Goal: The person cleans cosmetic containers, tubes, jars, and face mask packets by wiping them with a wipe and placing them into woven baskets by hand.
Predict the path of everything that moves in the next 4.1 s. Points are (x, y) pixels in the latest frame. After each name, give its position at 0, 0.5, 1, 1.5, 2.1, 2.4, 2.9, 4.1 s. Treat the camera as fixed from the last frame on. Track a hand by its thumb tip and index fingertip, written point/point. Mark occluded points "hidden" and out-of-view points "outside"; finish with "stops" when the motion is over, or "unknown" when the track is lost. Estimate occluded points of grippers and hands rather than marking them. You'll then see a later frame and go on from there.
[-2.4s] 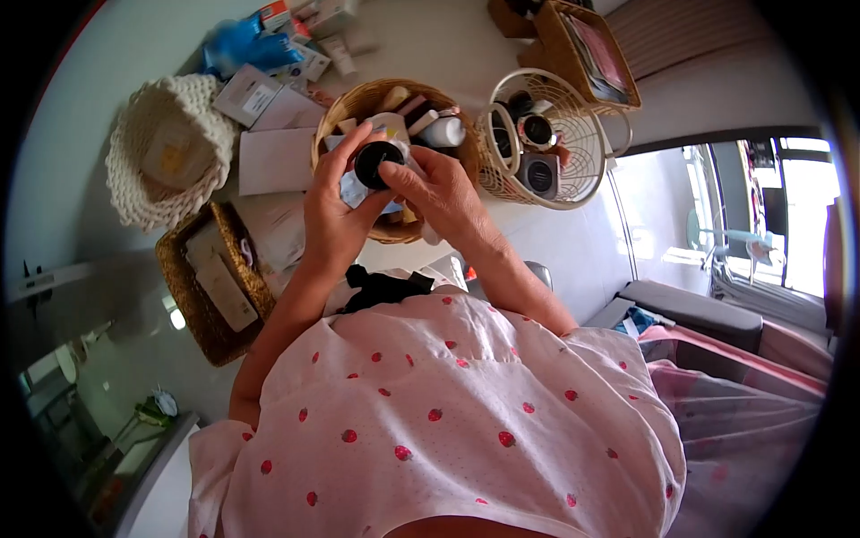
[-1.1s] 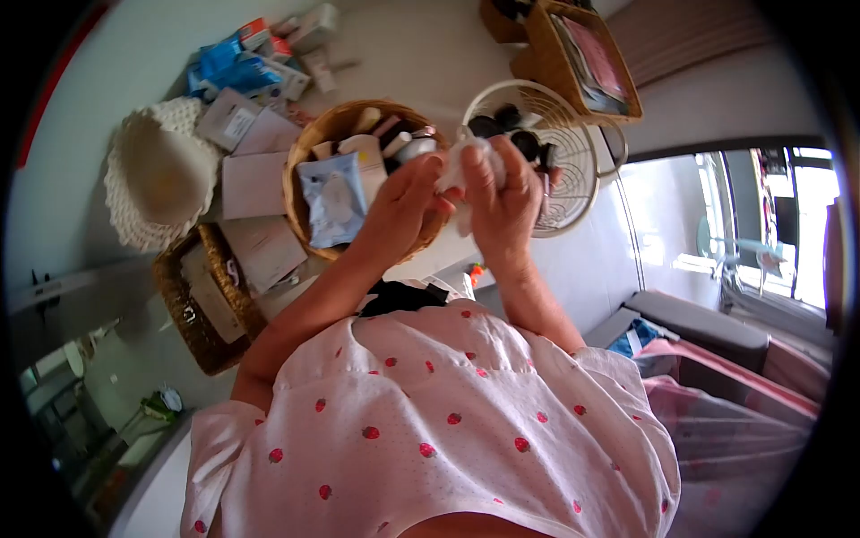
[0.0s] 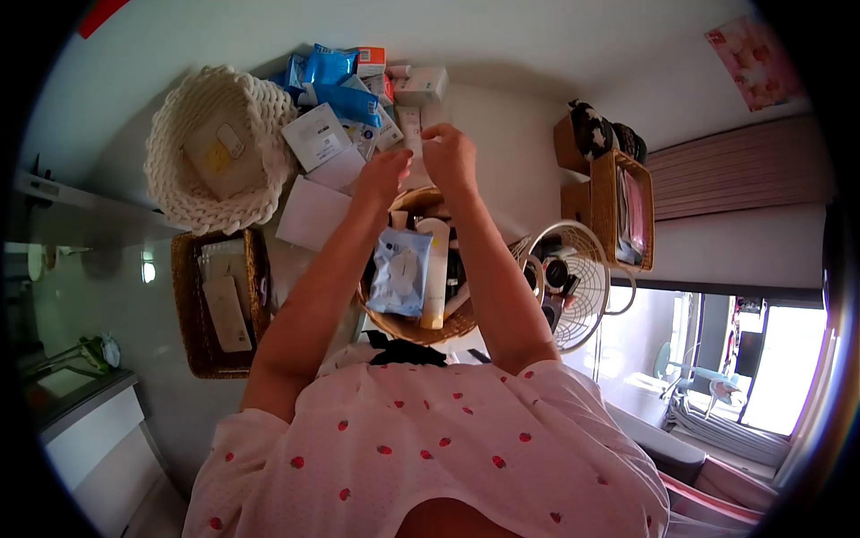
white wipe: hidden (415, 182) (428, 210) (434, 219) (392, 272) (347, 322) (354, 347) (461, 284)
white cosmetic tube: (410, 125) (409, 124) (417, 133) (408, 271) (361, 301) (310, 293) (334, 305) (474, 263)
left hand: (404, 154)/(409, 155) (403, 143)/(410, 151) (406, 132)/(423, 139) (394, 274)/(410, 279) (344, 305)/(374, 315) (300, 294)/(317, 288) (321, 294)/(340, 284) (452, 265)/(462, 257)
right hand: (424, 143)/(425, 136) (403, 154)/(417, 153) (412, 166)/(426, 175) (438, 184)/(429, 174) (387, 279)/(368, 260) (344, 324)/(337, 301) (339, 349)/(346, 326) (459, 279)/(459, 269)

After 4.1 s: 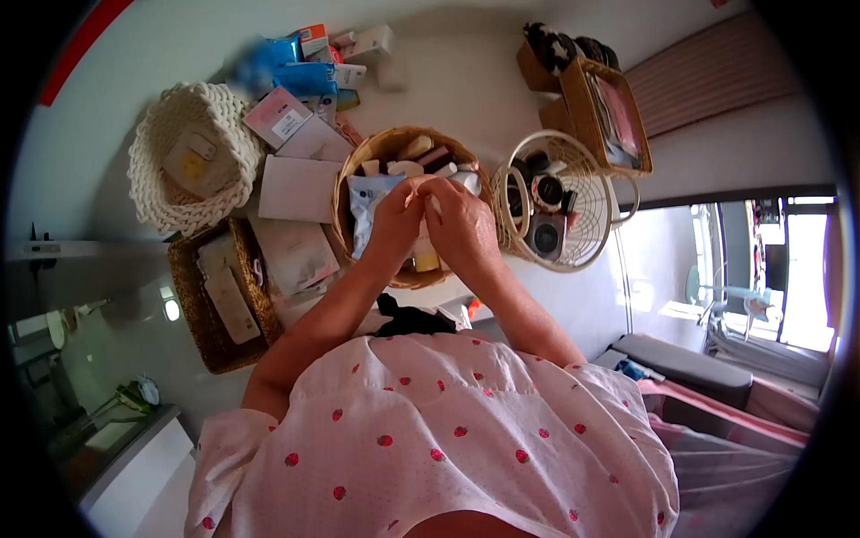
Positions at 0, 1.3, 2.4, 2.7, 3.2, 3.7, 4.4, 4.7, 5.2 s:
white wipe: (433, 206) hidden (274, 183) (247, 189) (323, 188) (273, 223) (295, 229) (274, 280) (319, 299)
white cosmetic tube: (450, 188) (432, 226) stops
tall light blue carton: (348, 77) (324, 73) (322, 241) (303, 251) (299, 239) (313, 261) (306, 272) (255, 290) (288, 267)
left hand: (423, 192)/(434, 183) (339, 96)/(334, 95) (283, 227)/(322, 216) (269, 240)/(296, 214) (296, 244)/(296, 219) (275, 244)/(300, 223) (284, 271)/(294, 247) (242, 297)/(243, 284) (281, 282)/(285, 265)
right hand: (429, 201)/(428, 192) (356, 86)/(357, 80) (266, 176)/(253, 135) (255, 203)/(242, 165) (311, 189)/(314, 164) (277, 228)/(263, 192) (294, 232)/(288, 210) (272, 278)/(268, 263) (308, 300)/(313, 275)

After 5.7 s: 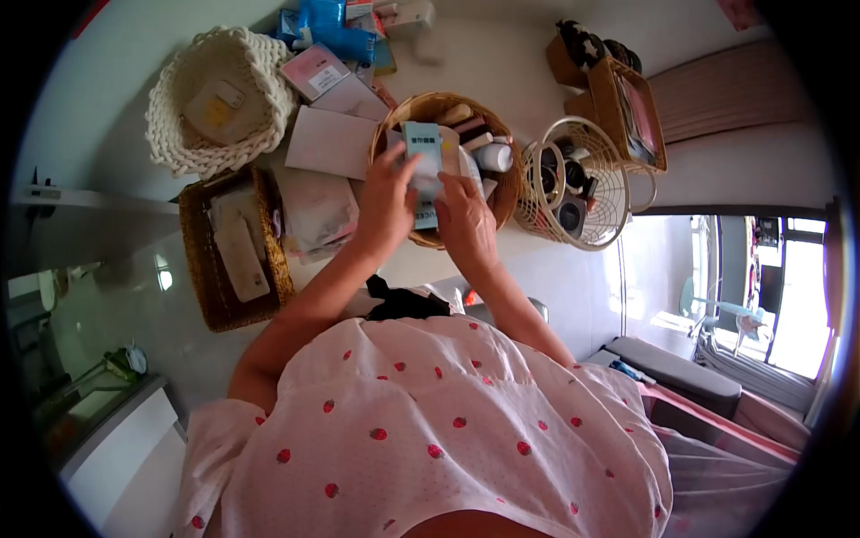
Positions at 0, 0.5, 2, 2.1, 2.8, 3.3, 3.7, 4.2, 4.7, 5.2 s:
white wipe: (392, 204) (431, 166) (372, 87) (376, 84) (354, 101) hidden hidden hidden hidden hidden
pale blue pack of wipes: (402, 155) (390, 170) (390, 183) stops
flat pale pink box: (329, 143) (329, 143) (322, 106) (327, 101) (310, 122) (412, 72) (396, 76) (404, 75) stops
white PMPM face mask packet: (320, 210) (320, 210) (320, 210) (320, 210) (320, 210) (320, 210) (320, 210) (320, 210) (334, 200) (332, 195)
left hand: (410, 190)/(415, 156) (375, 174)/(381, 151) (327, 139)/(325, 135) (330, 135)/(326, 130) (294, 134)/(290, 123) (322, 109)/(318, 106) (300, 146)/(296, 137) (297, 199)/(273, 184) (324, 195)/(288, 166) (325, 198)/(287, 171)
right hand: (441, 205)/(443, 178) (419, 167)/(426, 158) (363, 103)/(363, 97) (366, 99)/(365, 93) (335, 108)/(347, 101) (428, 59)/(443, 62) (389, 69)/(388, 66) (316, 146)/(316, 145) (339, 158)/(332, 152) (334, 161)/(329, 158)

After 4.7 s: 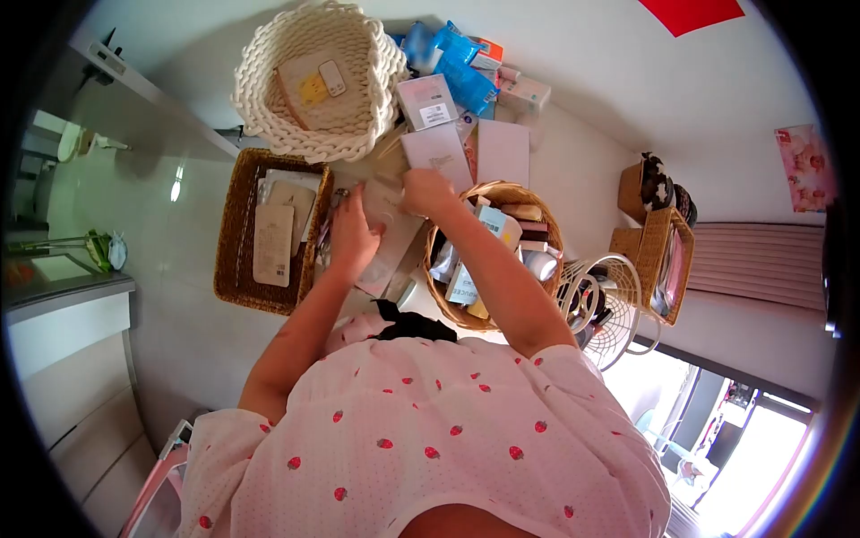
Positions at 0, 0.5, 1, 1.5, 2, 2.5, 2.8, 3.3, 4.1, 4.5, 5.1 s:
white wipe: hidden hidden (414, 188) (413, 191) (341, 236) (406, 195) (411, 201) (452, 183) (433, 235) (349, 245) (358, 202)
white PMPM face mask packet: (387, 235) (387, 231) (384, 229) (385, 235) (382, 221) (376, 236) (383, 238) (390, 218) (339, 186) (398, 200) (426, 226)
left hand: (380, 226)/(360, 184) (380, 230)/(358, 189) (373, 223)/(357, 196) (380, 235)/(376, 208) (356, 221)/(361, 201) (357, 227)/(351, 201) (359, 221)/(347, 188) (362, 230)/(372, 223) (308, 198)/(326, 206) (355, 216)/(369, 200) (379, 233)/(393, 221)
right hand: (410, 202)/(406, 191) (405, 204)/(400, 196) (418, 189)/(414, 183) (412, 195)/(413, 186) (346, 233)/(338, 200) (402, 196)/(405, 184) (409, 206)/(410, 196) (436, 177)/(437, 170) (424, 239)/(427, 234) (365, 231)/(368, 192) (377, 188)/(381, 161)

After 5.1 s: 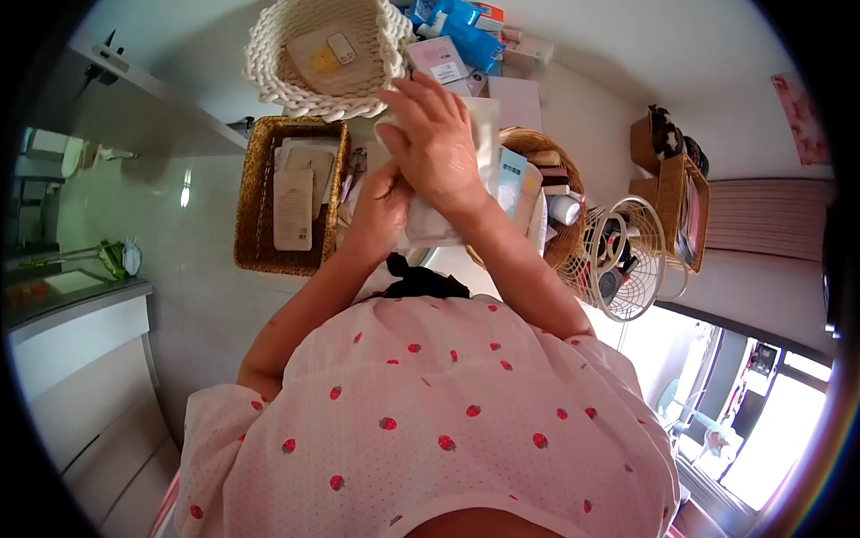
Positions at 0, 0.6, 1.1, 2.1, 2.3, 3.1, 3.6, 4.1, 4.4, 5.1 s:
white wipe: (386, 130) (466, 122) hidden hidden hidden (397, 218) (411, 223) (373, 182) (454, 121) (415, 108)
white PMPM face mask packet: (450, 168) (393, 125) (389, 126) (397, 172) (334, 186) (289, 214) stops
white PMPM face mask packet: (394, 207) (394, 207) (394, 207) (394, 207) (394, 207) (394, 207) (411, 189) (424, 178) (388, 186) (391, 202)
left hand: (407, 166)/(419, 155) (361, 132)/(370, 124) (367, 131)/(394, 119) (374, 170)/(388, 160) (313, 182)/(322, 177) (321, 187)/(317, 169) (392, 194)/(380, 183) (394, 187)/(398, 167) (383, 180)/(389, 169) (391, 180)/(399, 167)
right hand: (404, 116)/(406, 90) (458, 132)/(466, 116) (401, 194)/(394, 161) (445, 110)/(442, 95) (371, 174)/(371, 165) (391, 220)/(393, 211) (406, 222)/(407, 207) (382, 159)/(377, 136) (451, 109)/(445, 105) (426, 111)/(424, 93)

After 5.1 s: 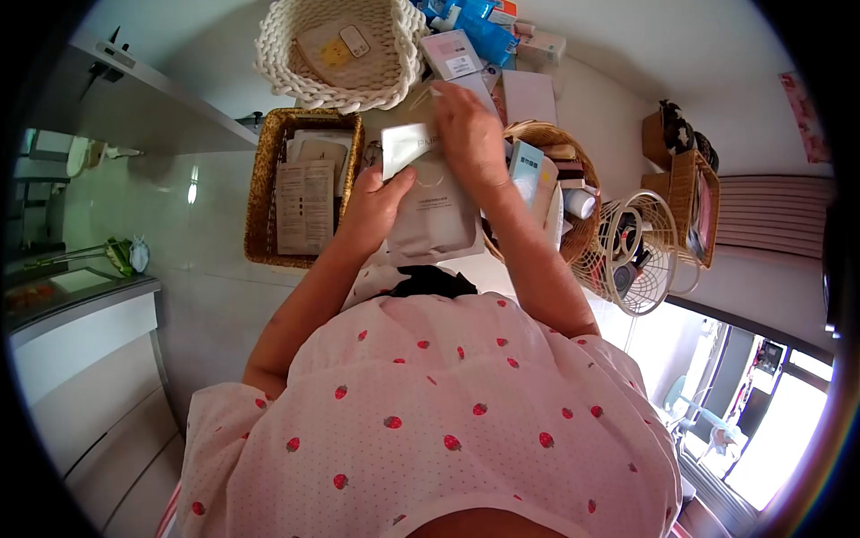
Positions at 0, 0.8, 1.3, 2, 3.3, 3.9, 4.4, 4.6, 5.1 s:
white wipe: (435, 100) hidden hidden (488, 149) (444, 103) (349, 215) (392, 238) (407, 248) (429, 228)
white PMPM face mask packet: (430, 191) (393, 142) (401, 134) (411, 119) (434, 184) (314, 206) (299, 207) stops
white PMPM face mask packet: hidden hidden hidden (420, 193) (420, 193) (420, 193) (420, 193) (420, 193) (450, 192)
left hand: (413, 172)/(420, 159) (371, 128)/(382, 122) (413, 166)/(427, 151) (387, 141)/(396, 130) (419, 172)/(435, 164) (285, 187)/(278, 176) (335, 183)/(332, 165) (398, 187)/(391, 174) (412, 165)/(404, 156)
right hand: (447, 103)/(445, 85) (470, 136)/(471, 110) (453, 153)/(448, 124) (458, 148)/(463, 138) (454, 112)/(449, 93) (333, 207)/(340, 202) (380, 219)/(383, 215) (400, 223)/(403, 215) (426, 237)/(433, 205)

